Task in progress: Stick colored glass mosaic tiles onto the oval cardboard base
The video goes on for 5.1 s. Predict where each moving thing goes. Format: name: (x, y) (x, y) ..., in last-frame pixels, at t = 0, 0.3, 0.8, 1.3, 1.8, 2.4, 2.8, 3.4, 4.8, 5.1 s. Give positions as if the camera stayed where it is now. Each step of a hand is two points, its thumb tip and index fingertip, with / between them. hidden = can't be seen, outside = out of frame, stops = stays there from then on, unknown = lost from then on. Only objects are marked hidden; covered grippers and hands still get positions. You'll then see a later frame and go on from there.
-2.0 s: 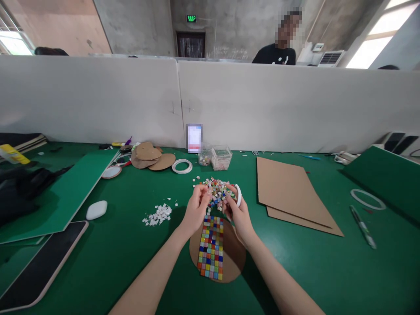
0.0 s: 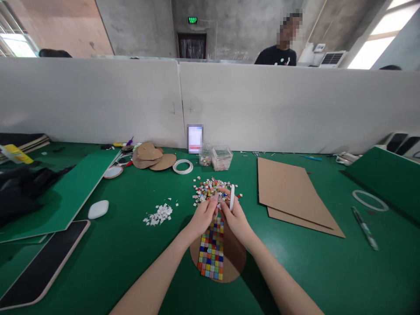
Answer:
white double-sided tape roll: hidden (231, 197) (233, 198) (232, 198) (232, 199) (234, 199) (237, 197) (229, 199) (224, 205) (224, 204)
left hand: (218, 199)/(215, 214) (222, 202)/(218, 215) (219, 202)/(219, 211) (217, 204)/(217, 209) (215, 204)/(219, 207) (219, 199)/(219, 209) (215, 194)/(212, 205) (220, 198)/(218, 210) stops

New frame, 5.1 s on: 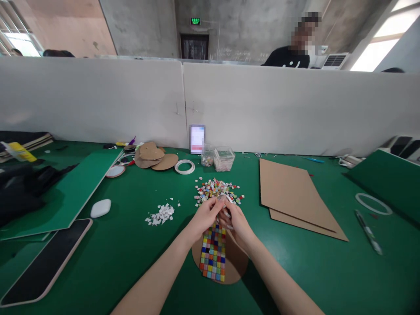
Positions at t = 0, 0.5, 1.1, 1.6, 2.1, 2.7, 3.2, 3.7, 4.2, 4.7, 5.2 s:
white double-sided tape roll: (226, 205) (229, 203) (229, 201) (233, 201) (235, 200) (232, 200) (233, 200) (234, 200) stops
left hand: (224, 198)/(223, 209) (227, 205)/(221, 212) (219, 204)/(218, 213) (222, 204)/(219, 214) (223, 202)/(221, 213) (222, 199)/(221, 211) (223, 197)/(220, 208) (215, 191)/(214, 205) (222, 197)/(215, 208) (218, 194)/(219, 197) (173, 199)/(170, 208)
right hand: (224, 199)/(229, 214) (226, 198)/(226, 210) (225, 200)/(225, 215) (222, 205)/(217, 212) (228, 202)/(228, 216) (225, 201)/(225, 213) (226, 201)/(225, 211) unknown

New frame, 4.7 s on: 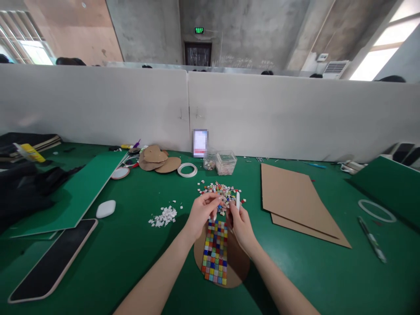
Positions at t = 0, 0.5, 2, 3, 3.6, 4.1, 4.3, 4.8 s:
white double-sided tape roll: (238, 203) (238, 202) (225, 213) (229, 211) (230, 212) (230, 212) (231, 212) (227, 212)
left hand: (221, 197)/(221, 199) (177, 201)/(174, 210) (168, 205)/(171, 200) (168, 203)/(171, 200) (166, 201)/(171, 197) (167, 203)/(170, 199) (166, 201)/(170, 198) (187, 206)/(189, 202)
right hand: (231, 202)/(230, 215) (230, 200)/(231, 215) (234, 203)/(241, 215) (235, 202)/(240, 214) (234, 202)/(240, 213) (234, 202)/(239, 213) (234, 202)/(239, 213) (221, 209)/(220, 222)

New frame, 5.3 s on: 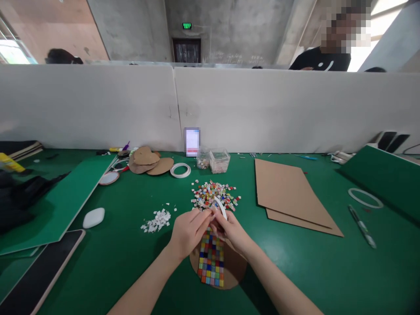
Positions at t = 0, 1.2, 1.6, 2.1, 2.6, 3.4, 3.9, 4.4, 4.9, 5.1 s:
white double-sided tape roll: (219, 210) (210, 216) (208, 214) (205, 221) (205, 220) (205, 220) (206, 220) (206, 221) (206, 224) (203, 224)
left hand: (208, 217)/(212, 214) (201, 223)/(208, 203) (199, 212)/(204, 199) (196, 205)/(195, 208) (196, 204)/(199, 211) (197, 205)/(198, 211) (197, 206)/(198, 211) (197, 205)/(197, 212) (198, 208)/(196, 200) (197, 207)/(194, 201)
right hand: (215, 209)/(214, 227) (205, 227)/(205, 241) (206, 221)/(206, 231) (204, 229)/(202, 241) (204, 228)/(206, 241) (204, 227)/(204, 239) (204, 227)/(204, 240) stops

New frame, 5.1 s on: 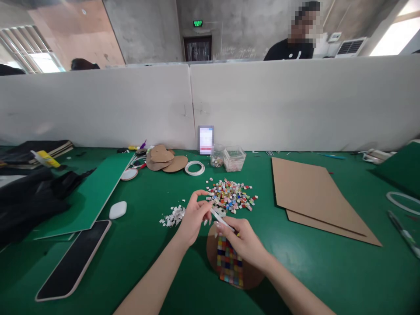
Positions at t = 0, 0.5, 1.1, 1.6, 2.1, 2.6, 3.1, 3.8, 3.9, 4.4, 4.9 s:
white double-sided tape roll: (221, 220) (243, 207) (240, 214) (241, 212) (245, 211) (249, 212) stops
left hand: (215, 203)/(211, 197) (213, 199)/(212, 195) (230, 215)/(224, 201) (224, 222)/(224, 228) (224, 226)/(226, 230) (227, 226)/(226, 231) (235, 227)/(232, 234) (232, 227)/(233, 235) (232, 227)/(232, 235) (231, 227)/(233, 237) (231, 228)/(228, 238)
right hand: (220, 223)/(223, 239) (238, 203)/(242, 223) (229, 214)/(230, 224) (228, 209)/(234, 227) (228, 208)/(230, 223) (229, 210)/(229, 223) (233, 211)/(234, 227) stops

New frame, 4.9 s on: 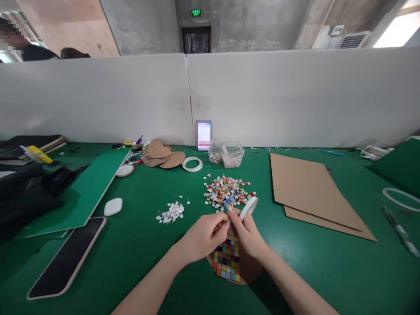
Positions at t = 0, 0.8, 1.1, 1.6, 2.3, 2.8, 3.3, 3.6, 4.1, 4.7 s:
left hand: (228, 225)/(225, 235) (225, 227)/(219, 233) (223, 225)/(221, 231) (224, 220)/(220, 229) (225, 220)/(221, 229) (225, 220)/(221, 228) (225, 222)/(221, 230) (222, 216)/(222, 226) (224, 214)/(220, 226) (220, 216)/(218, 225)

